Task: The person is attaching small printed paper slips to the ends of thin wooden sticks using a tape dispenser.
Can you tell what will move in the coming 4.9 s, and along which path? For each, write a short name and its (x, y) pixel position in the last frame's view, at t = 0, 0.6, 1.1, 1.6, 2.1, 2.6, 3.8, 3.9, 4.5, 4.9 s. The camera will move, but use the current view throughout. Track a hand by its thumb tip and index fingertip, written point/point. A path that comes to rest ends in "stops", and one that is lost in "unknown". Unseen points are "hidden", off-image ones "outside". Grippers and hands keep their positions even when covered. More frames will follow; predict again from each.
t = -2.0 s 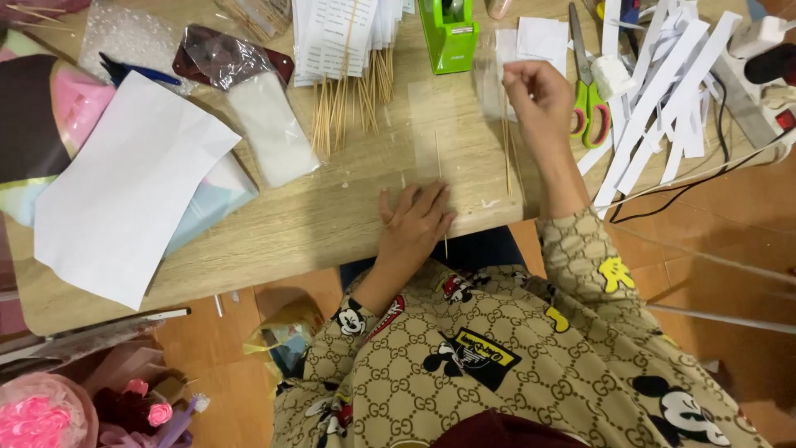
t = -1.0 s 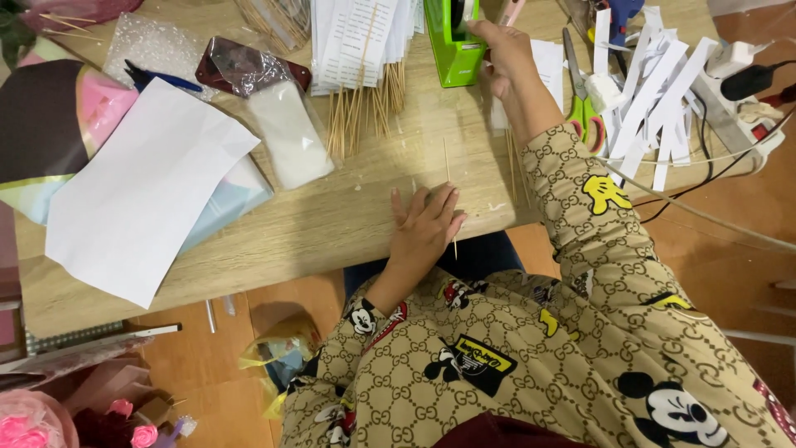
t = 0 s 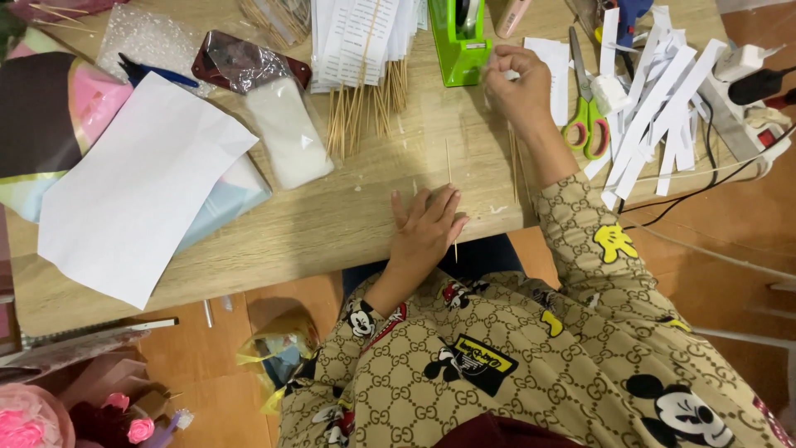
right hand: (485, 72)/(487, 79) (448, 149)/(448, 143) (446, 151)/(446, 144) (446, 145)/(442, 125) (438, 133)/(441, 119) (455, 156)/(436, 148) (476, 53)/(485, 63) (475, 53)/(487, 67) (476, 67)/(481, 81) (454, 164)/(453, 159)

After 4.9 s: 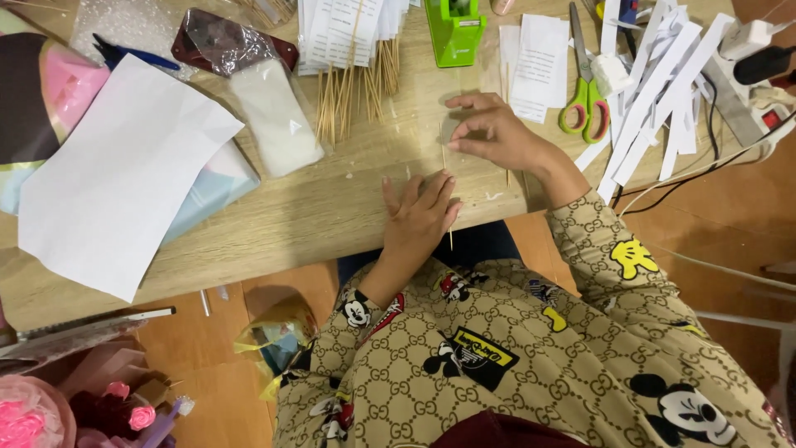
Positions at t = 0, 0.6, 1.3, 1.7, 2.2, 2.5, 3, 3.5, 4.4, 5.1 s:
thin wooden stick: (446, 183) (444, 182) (445, 178) (444, 176) (453, 178) (455, 188) (480, 185) (565, 104) (511, 134) (517, 127)
clear plastic sleeve: (438, 122) (436, 122) (437, 119) (438, 114) (441, 119) (445, 122) (451, 121) (559, 33) (497, 78) (499, 71)
left hand: (459, 204)/(450, 180) (458, 202)/(449, 179) (458, 201)/(450, 178) (474, 190)/(458, 155) (471, 186)/(446, 138) (443, 178)/(434, 138) (419, 184)/(419, 158) (203, 14)/outside (250, 63)/(265, 64) (255, 76)/(258, 66)
right hand: (450, 149)/(450, 144) (441, 154)/(441, 146) (458, 167)/(444, 151) (457, 169)/(450, 160) (462, 179)/(456, 163) (447, 218)/(446, 183) (492, 228)/(485, 175) (543, 161)/(553, 118) (534, 152)/(546, 131) (535, 146)/(540, 134)

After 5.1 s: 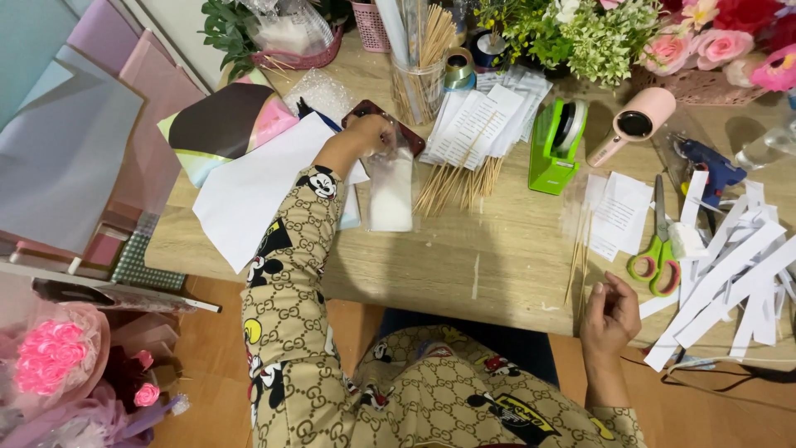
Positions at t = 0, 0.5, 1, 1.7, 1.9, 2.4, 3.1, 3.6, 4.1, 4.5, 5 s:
thin wooden stick: hidden hidden hidden hidden hidden hidden hidden hidden (518, 102) (527, 296) (524, 286)
clear plastic sleeve: hidden (396, 142) (432, 95) (520, 234) (514, 236) (515, 230) (515, 230) (515, 230) (515, 230) (527, 238) (518, 231)
pack of clear plastic sleeves: (391, 185) (393, 181) (407, 169) stops
left hand: (387, 156)/(393, 151) (386, 114)/(385, 122) (412, 50)/(398, 64) (529, 203)/(533, 201) (530, 200)/(531, 194) (430, 17)/(433, 17) outside/(454, 2) unknown
right hand: (604, 283)/(611, 274) (610, 284)/(612, 275) (612, 287)/(614, 278) (601, 287)/(606, 280) (603, 288)/(606, 280) (605, 289)/(604, 281) (600, 286)/(598, 277) (601, 284)/(599, 275) (599, 290)/(602, 280) (523, 322)/(530, 304) (514, 312)/(520, 301)

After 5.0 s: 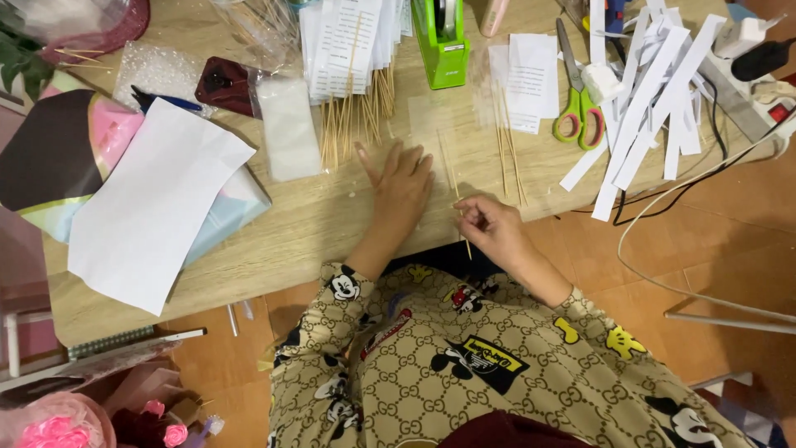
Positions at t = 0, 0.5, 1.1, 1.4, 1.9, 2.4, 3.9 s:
thin wooden stick: (454, 193) (443, 188) stops
left hand: (431, 177)/(429, 163) (440, 197)/(443, 186) (453, 223)/(444, 199) stops
right hand: (454, 222)/(456, 210) (438, 215)/(442, 205) (505, 178)/(507, 176) (525, 165)/(528, 164) (502, 85)/(500, 81) (452, 21)/(456, 37) (455, 58)/(461, 73)

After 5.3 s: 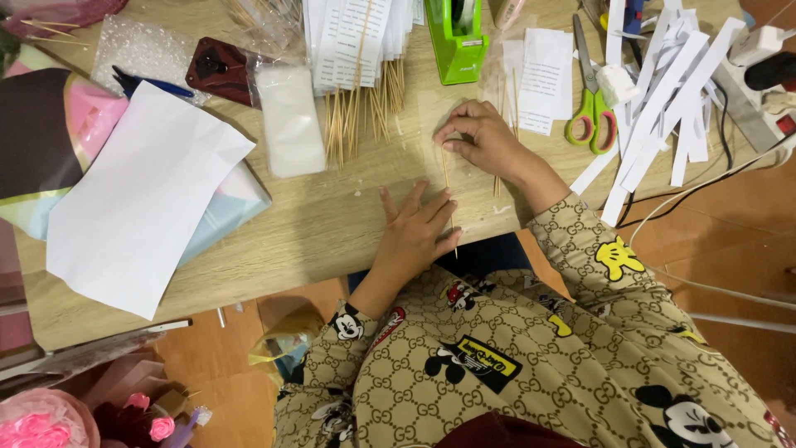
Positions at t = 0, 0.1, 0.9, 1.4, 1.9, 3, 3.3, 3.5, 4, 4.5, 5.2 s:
right hand: (443, 147)/(434, 129) (445, 146)/(436, 119) (463, 138)/(445, 117) (470, 19)/(477, 39) (474, 47)/(483, 63) (489, 76)/(493, 82) (455, 158)/(455, 155) (448, 161)/(449, 158) (448, 170)/(443, 162) (458, 159)/(449, 141) (462, 174)/(448, 163)

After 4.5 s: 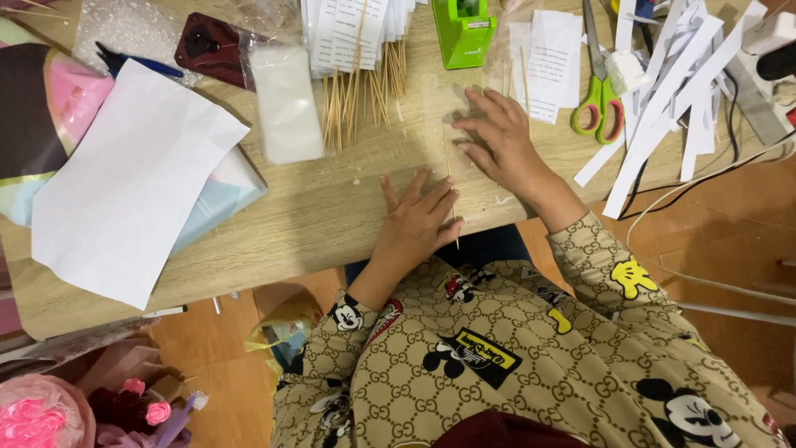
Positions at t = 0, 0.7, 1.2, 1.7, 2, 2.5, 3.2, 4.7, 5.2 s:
thin wooden stick: (450, 183) (449, 183) (449, 184) (455, 183) (456, 195) (597, 90) (528, 137) (519, 130) (519, 130)
clear plastic sleeve: (443, 121) (442, 120) (443, 120) (444, 119) (442, 133) outside (517, 73) (510, 69) (510, 69)
left hand: (462, 221)/(455, 193) (463, 221)/(455, 193) (465, 194)/(448, 152) (468, 197)/(455, 148) (447, 194)/(436, 151) (436, 191)/(430, 159) (456, 189)/(446, 171) (236, 4)/(254, 3) (274, 32)/(262, 52)
right hand: (460, 148)/(452, 129) (464, 163)/(450, 152) (463, 172)/(450, 156) (449, 230)/(455, 208) (463, 239)/(456, 200) (566, 172)/(582, 128) (532, 144)/(529, 132) (546, 145)/(545, 140) (541, 145)/(540, 140)

